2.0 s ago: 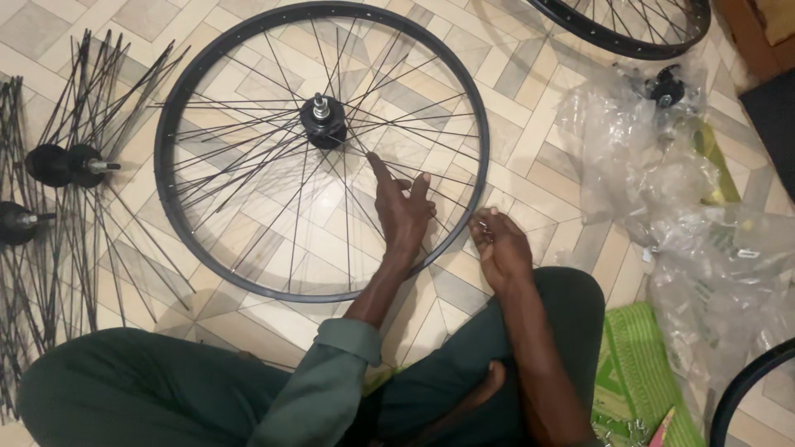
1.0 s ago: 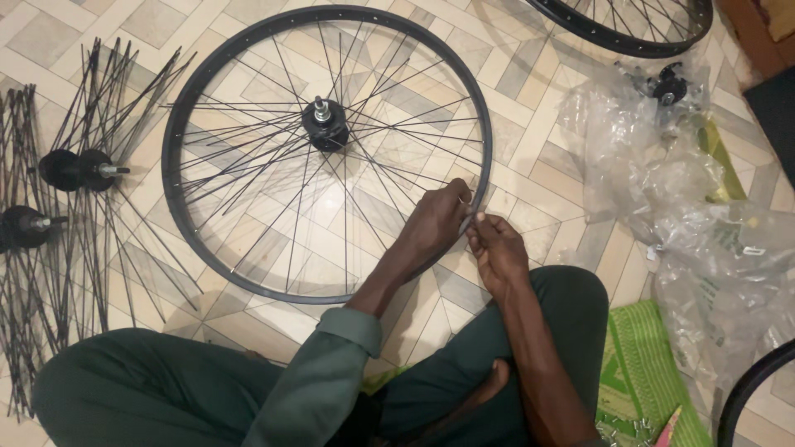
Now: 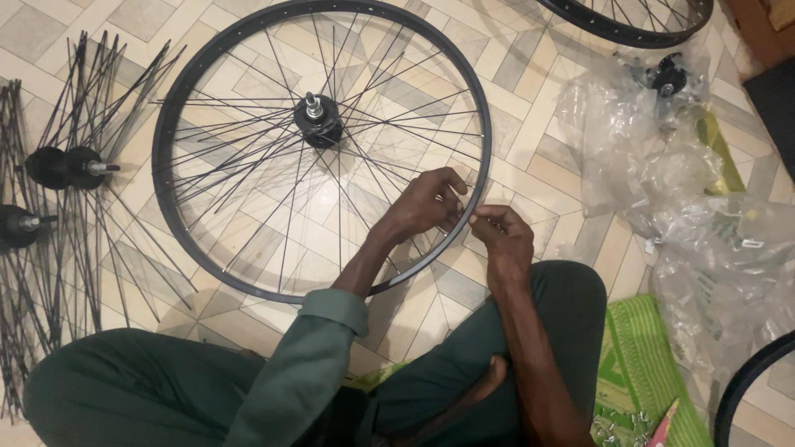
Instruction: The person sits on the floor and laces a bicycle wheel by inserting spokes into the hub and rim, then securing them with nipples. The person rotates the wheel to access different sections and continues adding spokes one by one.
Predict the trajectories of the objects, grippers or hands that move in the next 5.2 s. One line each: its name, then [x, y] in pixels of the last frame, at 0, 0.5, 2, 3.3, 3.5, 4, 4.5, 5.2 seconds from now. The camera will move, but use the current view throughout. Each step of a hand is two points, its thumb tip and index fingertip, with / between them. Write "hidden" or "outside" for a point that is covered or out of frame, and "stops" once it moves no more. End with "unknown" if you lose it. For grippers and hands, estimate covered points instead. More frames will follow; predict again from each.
left hand: [455, 204]/[461, 194] [457, 205]/[460, 195] [463, 211]/[466, 183] [464, 210]/[467, 178] [462, 210]/[466, 179] [438, 266]/[434, 245] [461, 203]/[463, 200] [460, 213]/[463, 201]
right hand: [473, 219]/[478, 212] [474, 216]/[479, 208] [468, 227]/[476, 213] [466, 226]/[473, 214] [466, 226]/[473, 215] [468, 227]/[469, 214] [496, 217]/[492, 207] [476, 219]/[477, 210]

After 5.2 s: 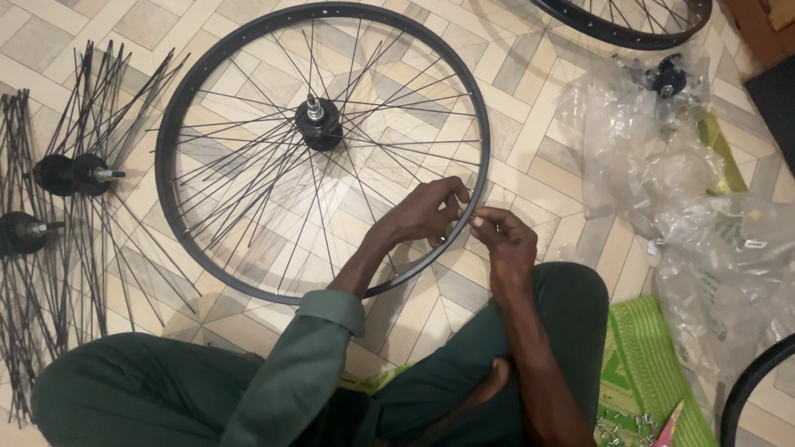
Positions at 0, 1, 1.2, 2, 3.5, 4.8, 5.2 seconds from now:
left hand: [459, 215]/[463, 203] [455, 217]/[458, 205] [454, 217]/[457, 204] [464, 209]/[462, 194] [450, 205]/[454, 184] [350, 171]/[348, 172] [322, 173]/[336, 167]
right hand: [475, 221]/[477, 211] [463, 229]/[471, 224] [464, 227]/[474, 219] [466, 227]/[469, 215] [463, 229]/[466, 221] [470, 225]/[476, 222] [469, 221]/[464, 223]

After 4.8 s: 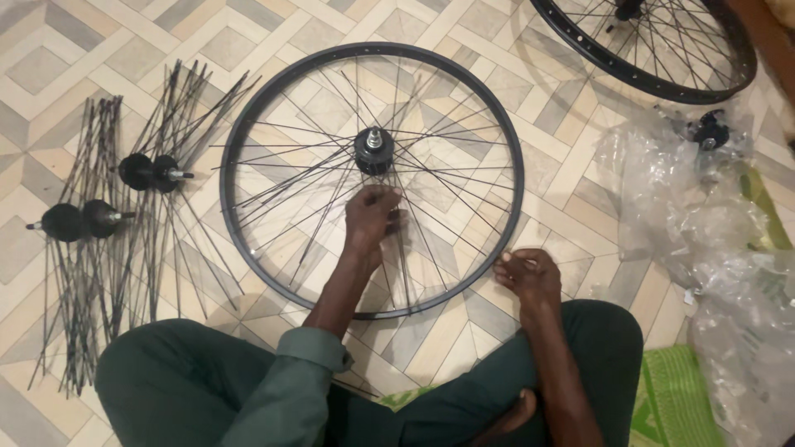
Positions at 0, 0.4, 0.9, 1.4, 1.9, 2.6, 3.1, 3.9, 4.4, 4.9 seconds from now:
left hand: [397, 194]/[394, 194] [373, 193]/[385, 188] [400, 198]/[411, 192] [443, 219]/[422, 211] [475, 260]/[477, 256] [483, 247]/[483, 253] [484, 245]/[482, 251] [482, 246]/[480, 254] [483, 249]/[480, 255] [489, 243]/[494, 233]
right hand: [506, 256]/[512, 254] [505, 252]/[500, 254] [504, 250]/[499, 253] [501, 249]/[496, 250] [510, 246]/[503, 241] [491, 263]/[500, 259] [493, 264]/[501, 260] [491, 262]/[492, 254] [490, 262]/[492, 255] [495, 271]/[498, 252]

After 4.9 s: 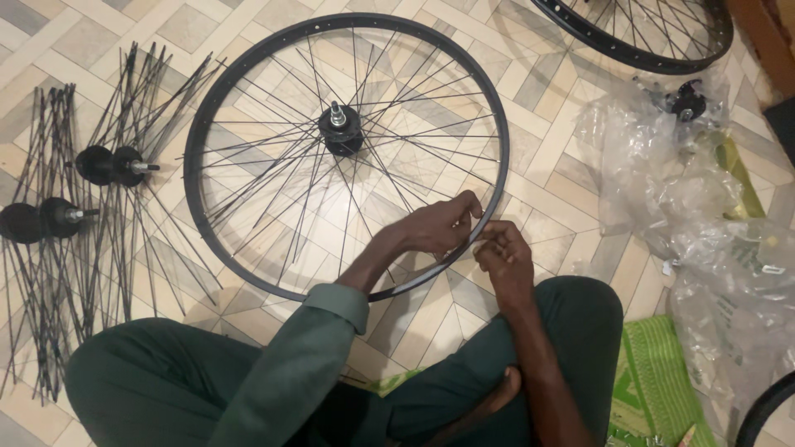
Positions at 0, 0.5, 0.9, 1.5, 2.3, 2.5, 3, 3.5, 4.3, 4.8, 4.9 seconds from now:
left hand: [472, 223]/[476, 213] [474, 228]/[473, 213] [472, 230]/[475, 210] [467, 228]/[479, 202] [467, 229]/[479, 198] [468, 230]/[475, 201] [482, 208]/[489, 191] [465, 224]/[466, 196] [472, 218]/[471, 225] [468, 224]/[466, 230] [467, 225]/[466, 230]
right hand: [479, 252]/[481, 232] [471, 246]/[478, 241] [472, 247]/[480, 241] [472, 247]/[479, 242] [480, 254]/[480, 244] [481, 248]/[479, 243] [495, 238]/[489, 230] [488, 234]/[487, 234] [491, 236]/[491, 225] [477, 242]/[482, 238] [476, 241]/[482, 238]

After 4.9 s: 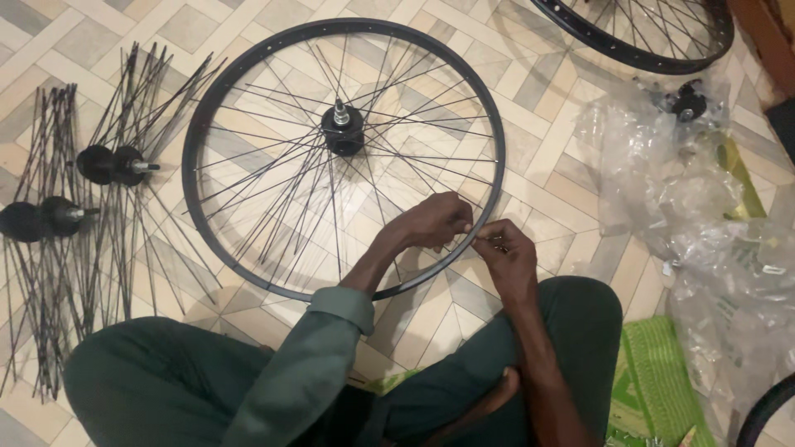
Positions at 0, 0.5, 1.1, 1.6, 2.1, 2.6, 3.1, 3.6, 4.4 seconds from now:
left hand: [465, 225]/[465, 230] [468, 224]/[464, 230] [469, 224]/[462, 231] [471, 217]/[476, 207] [471, 217]/[479, 202] [472, 213]/[478, 201] [473, 213]/[481, 196] [475, 212]/[482, 185] [384, 163]/[374, 127]
right hand: [474, 241]/[480, 237] [475, 238]/[479, 233] [476, 240]/[475, 235] [479, 239]/[487, 228] [486, 244]/[494, 226] [472, 239]/[481, 232] stops

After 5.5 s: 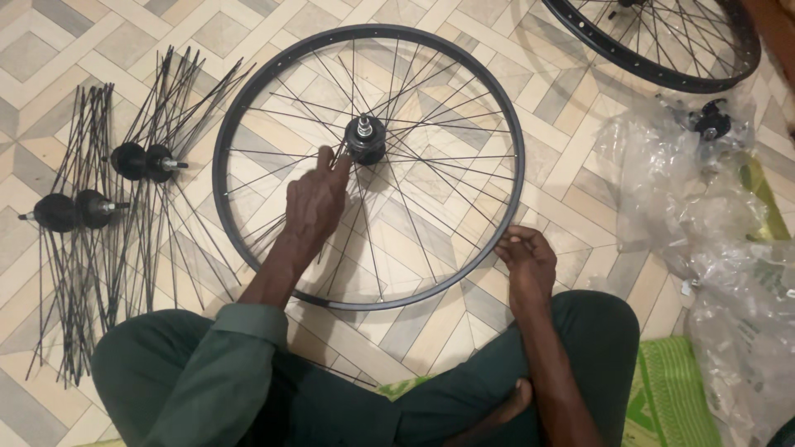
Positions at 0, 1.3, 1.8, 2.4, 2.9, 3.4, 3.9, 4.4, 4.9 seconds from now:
left hand: [344, 181]/[345, 163] [393, 190]/[377, 178] [422, 207]/[390, 194] [469, 265]/[460, 262] [486, 242]/[481, 246] [481, 238]/[480, 244] [481, 239]/[479, 245] [487, 234]/[489, 223] [488, 240]/[494, 218]
right hand: [512, 239]/[508, 231] [503, 242]/[502, 234] [504, 236]/[504, 232] [509, 231]/[511, 225] [507, 244]/[510, 239] [490, 254]/[497, 249] [490, 252]/[499, 245] [492, 253]/[502, 240] [487, 255]/[493, 248]

